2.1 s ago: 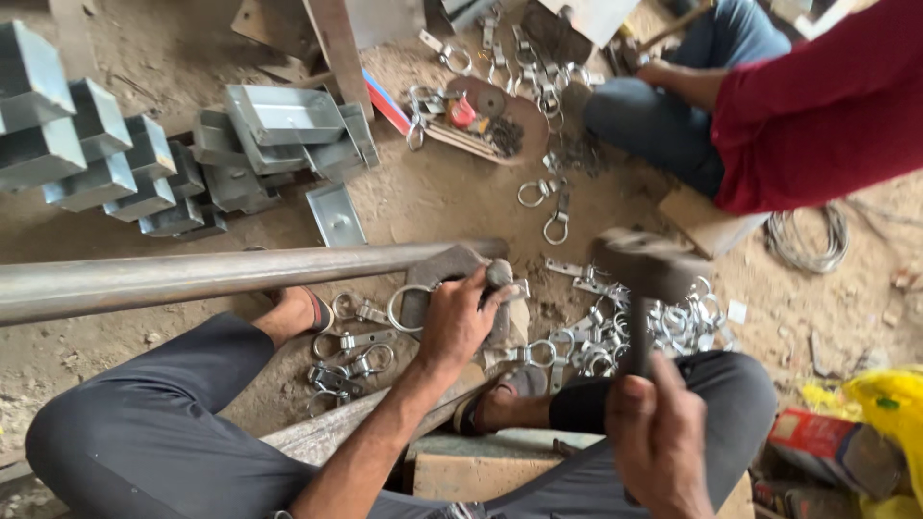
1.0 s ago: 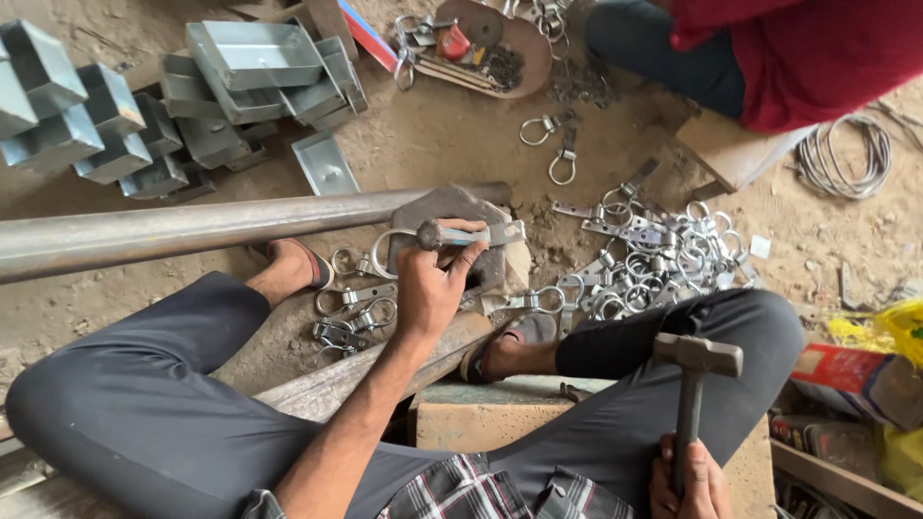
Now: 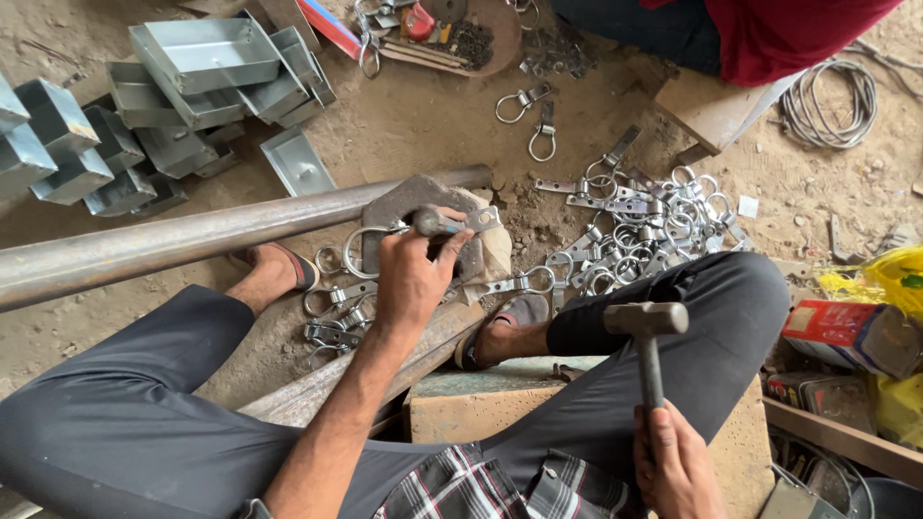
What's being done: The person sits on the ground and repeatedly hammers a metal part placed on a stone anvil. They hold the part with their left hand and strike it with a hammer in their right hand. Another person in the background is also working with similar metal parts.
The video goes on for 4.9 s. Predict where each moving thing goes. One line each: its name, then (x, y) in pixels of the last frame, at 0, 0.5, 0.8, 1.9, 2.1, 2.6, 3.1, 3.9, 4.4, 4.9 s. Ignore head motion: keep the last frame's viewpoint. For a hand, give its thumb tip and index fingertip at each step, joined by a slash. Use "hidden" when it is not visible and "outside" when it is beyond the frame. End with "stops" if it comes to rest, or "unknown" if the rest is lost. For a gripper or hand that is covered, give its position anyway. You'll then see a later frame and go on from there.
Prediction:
small sledge hammer: (648, 347) (704, 236) (521, 260) (645, 328) (648, 324) (646, 325) (644, 325) (647, 323) stops
steel punch: (440, 223) (456, 225) (459, 223) (411, 213) (413, 207) (430, 232) (429, 222) (423, 210) (427, 205) (436, 202)
metal ring with flat strap: (418, 238) (402, 249) (400, 263) (401, 229) (407, 224) (402, 254) (398, 246) (424, 221) stops
left hand: (468, 231)/(458, 223) (473, 235)/(464, 219) (478, 240)/(464, 216) (449, 218)/(439, 204) (452, 217)/(440, 203) (458, 240)/(444, 229) (456, 236)/(454, 222) (459, 213)/(450, 204) (470, 213)/(459, 196) (470, 214)/(461, 199)
right hand: (659, 403)/(634, 426) (652, 352)/(641, 336) (549, 334)/(553, 325) (656, 378)/(622, 400) (659, 377)/(625, 397) unknown

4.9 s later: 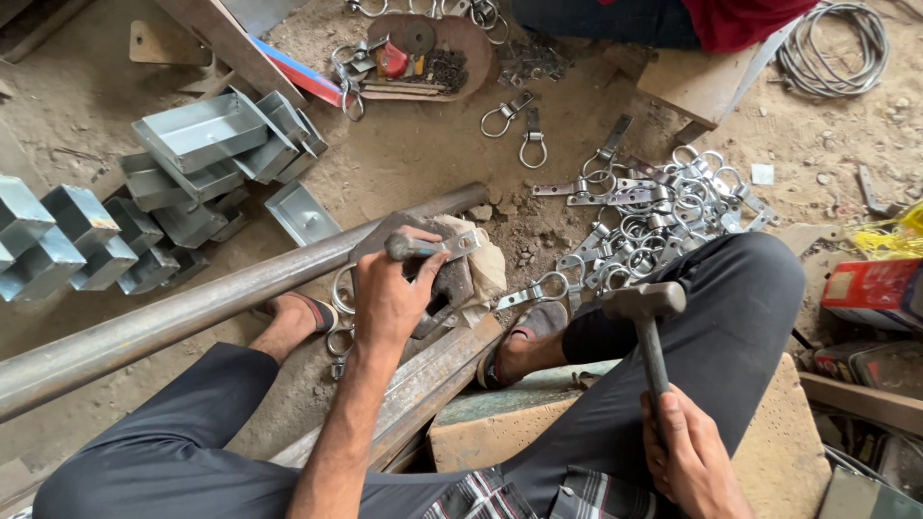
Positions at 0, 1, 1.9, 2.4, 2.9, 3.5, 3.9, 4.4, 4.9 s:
small sledge hammer: (649, 332) (491, 278) (636, 348) (639, 345) (638, 347) (635, 348) (638, 351) (637, 351) (651, 355)
steel punch: (414, 248) (432, 243) (363, 282) (385, 242) (398, 244) (403, 239) (400, 242) (399, 245) (427, 237)
metal ring with flat strap: (408, 262) (390, 301) (381, 273) (395, 268) (399, 268) (399, 269) (404, 269) (402, 270) (396, 274)
left hand: (449, 254)/(439, 240) (449, 263)/(441, 259) (398, 282)/(410, 272) (421, 250)/(418, 244) (433, 257)/(432, 249) (435, 254)/(432, 245) (435, 257)/(434, 249) (436, 259)/(434, 250) (450, 257)/(443, 253)
right hand: (664, 389)/(643, 421) (521, 354)/(535, 343) (658, 403)/(643, 423) (669, 403)/(651, 428) (667, 405)/(649, 435) (663, 414)/(656, 406) (667, 409)/(647, 430) (667, 402)/(645, 429) (667, 421)/(664, 391)

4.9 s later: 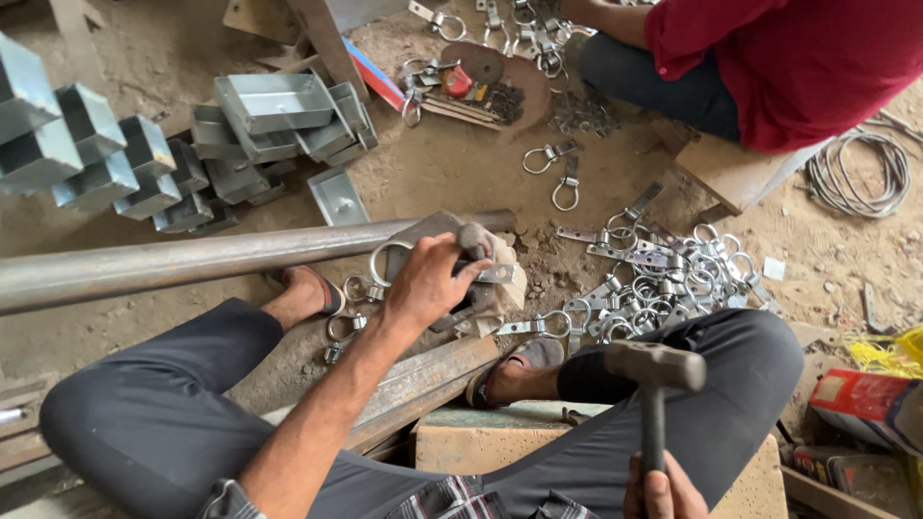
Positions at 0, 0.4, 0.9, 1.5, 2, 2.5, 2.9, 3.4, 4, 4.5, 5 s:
small sledge hammer: (653, 394) (586, 282) (577, 244) (682, 380) (662, 386) (650, 385) (644, 382) (641, 377) (601, 325) (535, 256) (521, 251)
steel punch: (473, 241) (489, 250) (491, 247) (422, 271) (420, 261) (431, 263) (435, 250) (449, 233) (476, 243) (491, 235) (504, 235)
metal ring with flat strap: (437, 268) (437, 276) (432, 281) (411, 263) (424, 253) (426, 257) (431, 253) (432, 250) (434, 263) (443, 257) (441, 258)
left hand: (490, 264)/(483, 259) (502, 264)/(491, 257) (501, 267)/(491, 249) (450, 279)/(448, 262) (448, 266)/(447, 252) (458, 268)/(456, 251) (464, 261)/(461, 249) (471, 249)/(466, 236) (491, 261)/(482, 249) (498, 248)/(492, 240) (503, 251)/(498, 243)
right hand: (660, 456)/(660, 430) (588, 344)/(584, 344) (587, 311)/(578, 314) (683, 413)/(682, 404) (633, 450)/(659, 468) (644, 450)/(639, 454) (645, 443)/(635, 451) (640, 447)/(649, 445) (588, 376)/(583, 340) (553, 305)/(553, 330) (560, 295)/(560, 311)

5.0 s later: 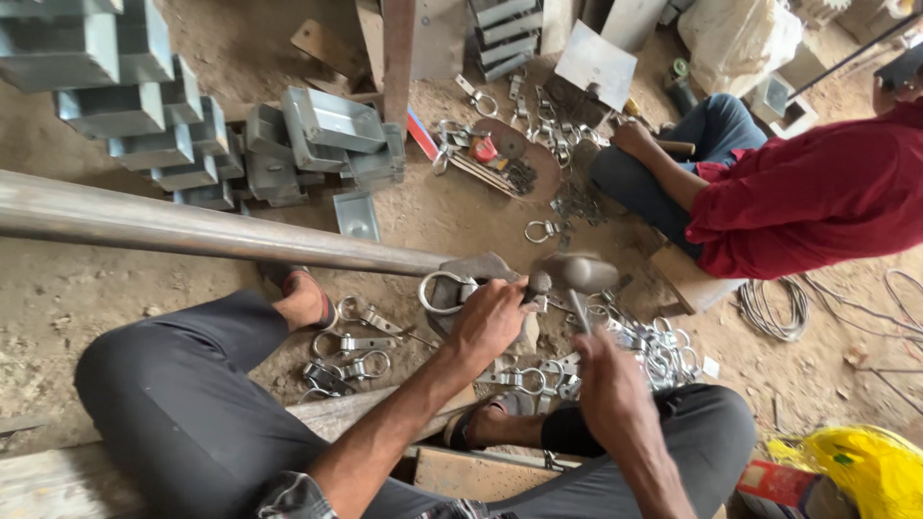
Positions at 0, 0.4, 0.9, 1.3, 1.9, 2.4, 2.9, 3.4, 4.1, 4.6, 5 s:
small sledge hammer: (578, 300) (675, 421) (675, 451) (674, 451) (589, 380) (590, 311) (669, 441) (655, 441) (647, 437) (707, 334) (584, 312)
steel punch: (534, 287) (506, 284) (481, 264) (489, 274) (522, 299) (527, 288) (470, 268) (480, 264) (489, 277) (515, 278) (519, 281)
metal ring with flat strap: (472, 294) (471, 290) (474, 279) (480, 282) (459, 293) (460, 289) (470, 278) (482, 277) (469, 282) (458, 284) (456, 285)
left hand: (531, 300)/(525, 293) (525, 288)/(517, 283) (508, 281)/(501, 271) (513, 288)/(508, 277) (519, 295)/(516, 290) (523, 291)/(515, 279) (498, 277)/(495, 270) (507, 283)/(502, 276) (510, 292)/(504, 284) (521, 291)/(511, 278) (517, 291)/(513, 272)
right hand: (611, 341)/(600, 357) (659, 466)/(649, 458) (680, 493)/(643, 502) (682, 490)/(644, 501) (595, 420)/(601, 421) (588, 367)/(586, 376) (668, 476)/(638, 484) (660, 480)/(628, 493) (648, 474)/(621, 492) (675, 405)/(668, 391) (588, 368)/(583, 383)

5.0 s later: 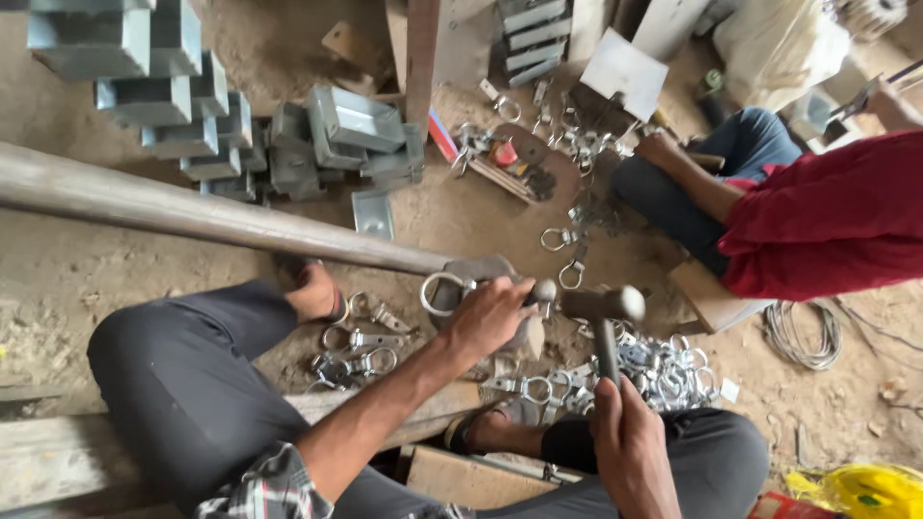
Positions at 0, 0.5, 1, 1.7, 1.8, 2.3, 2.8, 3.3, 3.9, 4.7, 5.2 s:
small sledge hammer: (603, 330) (645, 472) (637, 468) (637, 464) (634, 459) (837, 326) (647, 373) (665, 468) (661, 461) stops
steel punch: (538, 294) (499, 263) (500, 265) (514, 272) (518, 272) (536, 282) (546, 295) (499, 269) (504, 274) (513, 277) (526, 282)
metal ring with flat strap: (473, 294) (486, 288) (491, 287) (491, 290) (487, 291) (483, 305) (475, 290) (496, 286) stops
left hand: (535, 303)/(532, 284) (522, 281)/(519, 273) (525, 285)/(519, 273) (533, 288)/(527, 279) (535, 290)/(528, 283) (539, 298)/(534, 289) (540, 297)/(538, 298) (525, 288)/(522, 275) (530, 295)/(524, 285) stops
right hand: (605, 388)/(598, 403) (656, 512)/(636, 507) (650, 510)/(624, 513) (644, 507)/outside (642, 504)/outside (730, 391)/(700, 388) (645, 441)/(624, 439) (666, 518)/outside (666, 505)/(632, 516) stops

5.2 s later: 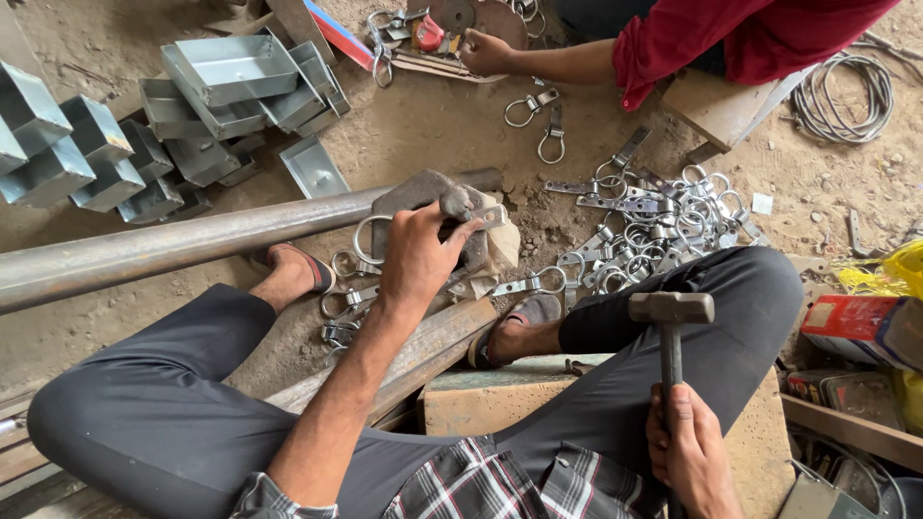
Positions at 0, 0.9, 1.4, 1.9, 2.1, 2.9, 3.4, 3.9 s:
small sledge hammer: (671, 339) (674, 334) (673, 334) (671, 333) (676, 331) (657, 324) (522, 232) (559, 227)
steel punch: (460, 206) (423, 207) (437, 201) (455, 202) (430, 191) (460, 208) (469, 209) (482, 210)
metal ring with flat strap: (427, 229) (434, 224) (434, 224) (436, 224) (444, 220) (434, 225) (410, 234) (420, 234)
right hand: (680, 383)/(649, 406) (684, 375)/(653, 402) (684, 374)/(653, 402) (685, 370)/(654, 401) (689, 373)/(658, 401) (659, 372)/(642, 398) (536, 299)/(552, 291) (561, 276)/(565, 277)

